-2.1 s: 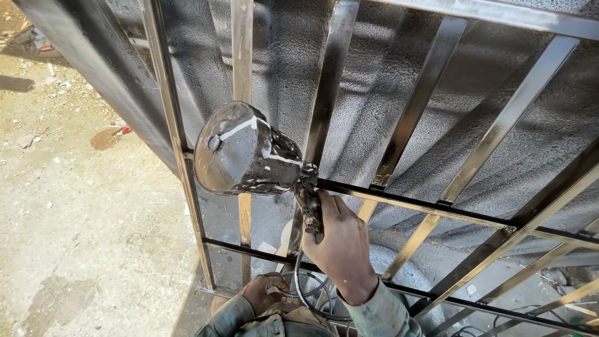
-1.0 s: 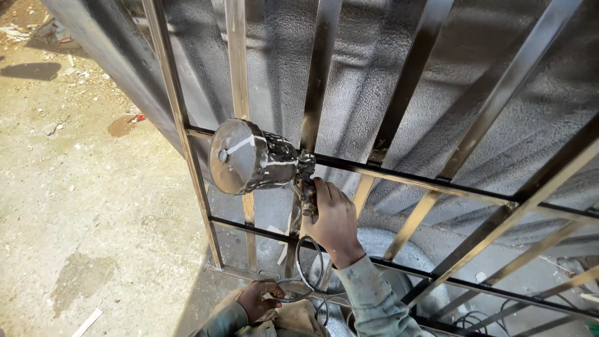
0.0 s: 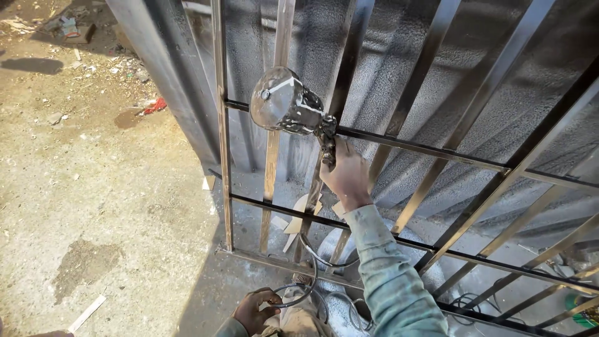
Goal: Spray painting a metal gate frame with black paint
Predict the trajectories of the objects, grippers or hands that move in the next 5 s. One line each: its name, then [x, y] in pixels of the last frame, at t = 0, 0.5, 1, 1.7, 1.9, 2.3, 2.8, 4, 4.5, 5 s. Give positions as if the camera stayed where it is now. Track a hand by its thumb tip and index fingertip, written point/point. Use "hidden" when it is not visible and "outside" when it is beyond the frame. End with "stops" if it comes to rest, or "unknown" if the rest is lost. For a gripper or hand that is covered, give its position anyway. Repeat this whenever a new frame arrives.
paint spray gun with cup: [298, 110] [320, 56] [410, 220] [424, 261] [421, 230] [429, 159] [435, 85] [395, 104] [415, 49] outside
black air hose: [314, 262] [312, 234] [325, 322] outside [328, 314] [310, 265] [308, 213] [303, 203] [294, 187] [291, 167]
left hand: [281, 309]/[281, 303] [281, 281]/[280, 277] [296, 306]/[297, 304] [304, 320]/[306, 317] [286, 284]/[287, 285] [253, 253]/[256, 252] [235, 250]/[239, 251] [237, 207]/[239, 210] [233, 209]/[236, 213] [242, 215]/[242, 218]
right hand: [327, 162]/[333, 137] [338, 113]/[346, 99] [386, 263]/[384, 258] [398, 309]/[398, 300] [387, 278]/[387, 268] [390, 206]/[389, 194] [387, 130]/[388, 123] [356, 151]/[354, 150] [370, 94]/[372, 95] [383, 19]/[384, 17]

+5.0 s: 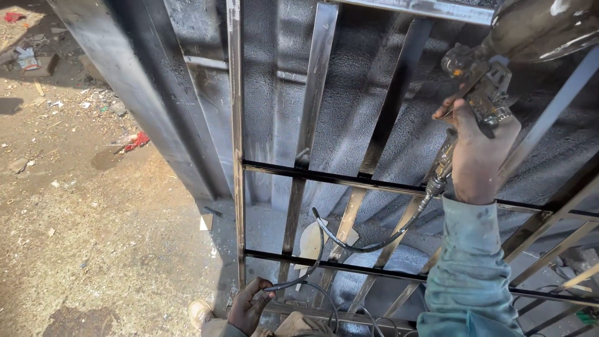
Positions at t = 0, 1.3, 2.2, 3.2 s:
paint spray gun with cup: [515, 42] [472, 99] [465, 165] [264, 262]
black air hose: [323, 229] [331, 264] [376, 330] [376, 330]
left hand: [273, 290]/[272, 291] [280, 296]/[278, 294] [323, 228]/[324, 221] [312, 306]/[316, 289]
right hand: [456, 98]/[456, 95] [432, 172]/[410, 152] [431, 230]/[396, 206] [305, 301]/[312, 285]

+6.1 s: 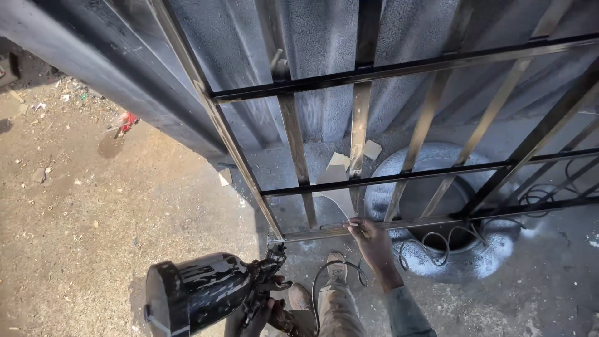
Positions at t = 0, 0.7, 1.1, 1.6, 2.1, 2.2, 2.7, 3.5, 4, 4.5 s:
paint spray gun with cup: [220, 288] [294, 236] [304, 242] [299, 249] [298, 251] [297, 251] [304, 252] [322, 263] [303, 276] [267, 278]
tapered thin wood scrap: [337, 189] [440, 246] [473, 305] [486, 330] [527, 305] [536, 300] [565, 285] [558, 305] [479, 286] outside
left hand: [272, 298]/[283, 281] [348, 282]/[353, 289] [365, 293]/[363, 276] [373, 304]/[372, 285] [371, 305]/[369, 289] [367, 300]/[367, 287] [369, 302]/[371, 296] [388, 318]/[400, 307] [382, 331]/[400, 321] [353, 331]/[371, 308]
right hand: [349, 224]/[348, 219] [475, 226]/[461, 216] [459, 253]/[446, 245] [451, 256]/[437, 247] [453, 261]/[438, 255] [456, 263]/[439, 259] [467, 265]/[449, 261] [473, 276]/[458, 270] [521, 303]/[503, 295] [522, 332]/[495, 327]

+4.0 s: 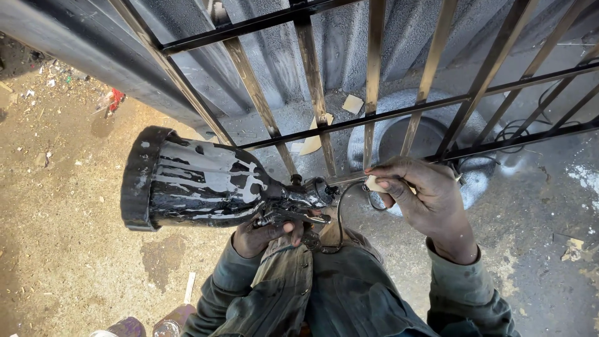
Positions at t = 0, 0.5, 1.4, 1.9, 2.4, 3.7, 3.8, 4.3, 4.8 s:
paint spray gun with cup: [225, 185] [215, 204] [227, 199] [239, 198] [202, 179] [233, 190] [231, 174] [215, 187] [210, 191]
tapered thin wood scrap: [376, 184] [453, 163] [449, 150] [463, 152] [479, 183] [467, 159] [431, 152] [463, 199] [464, 185]
left hand: [293, 223]/[311, 217] [292, 241]/[309, 224] [297, 239]/[309, 234] [304, 232]/[311, 238] [276, 221]/[290, 209] [291, 223]/[288, 199] [290, 219]/[296, 201] [287, 228]/[301, 216] [286, 230]/[300, 219]
right hand: [382, 179]/[370, 176] [356, 186]/[341, 187] [349, 190]/[340, 199] [360, 194]/[349, 204] [372, 189]/[365, 177] [346, 211]/[335, 206] [356, 204]/[346, 202] [365, 187]/[363, 182] [357, 211]/[350, 185]

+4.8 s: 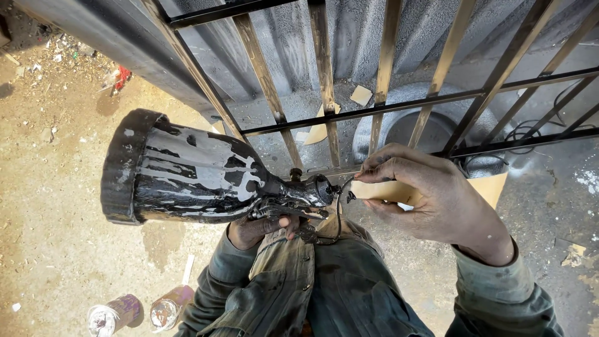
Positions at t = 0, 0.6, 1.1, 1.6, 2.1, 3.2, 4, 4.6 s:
paint spray gun with cup: [213, 178] [217, 180] [221, 180] [229, 183] [222, 184] [235, 198] [211, 191] [213, 186]
tapered thin wood scrap: [482, 189] [477, 189] [486, 174] [484, 174] [481, 183] [512, 263] [485, 183] [475, 171]
left hand: [289, 222]/[304, 211] [292, 224]/[309, 218] [295, 225]/[304, 225] [290, 226]/[304, 212] [295, 229]/[300, 228] [293, 233]/[306, 229] [289, 234]/[303, 229] [294, 237]/[303, 232]
right hand: [365, 208]/[360, 180] [364, 205]/[350, 187] [375, 206]/[352, 195] [379, 206]/[355, 199] [373, 207]/[349, 204] [379, 199]/[365, 180] [373, 220]/[351, 210] [369, 225]/[347, 219]

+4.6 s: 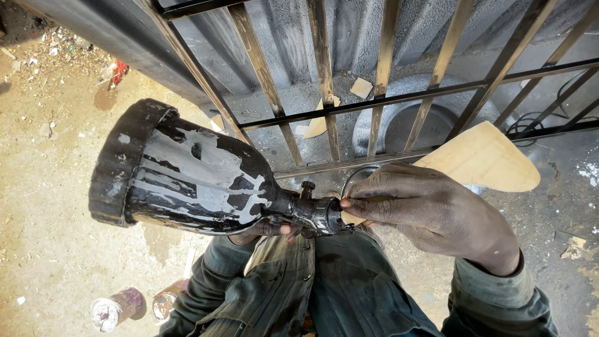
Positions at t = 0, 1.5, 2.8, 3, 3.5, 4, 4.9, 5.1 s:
paint spray gun with cup: [211, 180] [218, 180] [203, 178] [203, 180] [228, 141] [242, 122] outside outside
tapered thin wood scrap: [479, 161] [469, 152] [382, 127] [365, 64] [350, 92] stops
left hand: [293, 231]/[303, 225] [294, 233]/[307, 227] [281, 215]/[298, 207] [280, 215]/[297, 206] [291, 176]/[292, 179] [298, 156]/[282, 140] [168, 107]/[175, 88] [149, 101]/[164, 86]
right hand: [369, 218]/[347, 211] [390, 213]/[359, 211] [404, 88]/[409, 69] [395, 61]/[405, 42] [301, 186]/[316, 147] [285, 163]/[289, 137] outside [234, 7]/outside

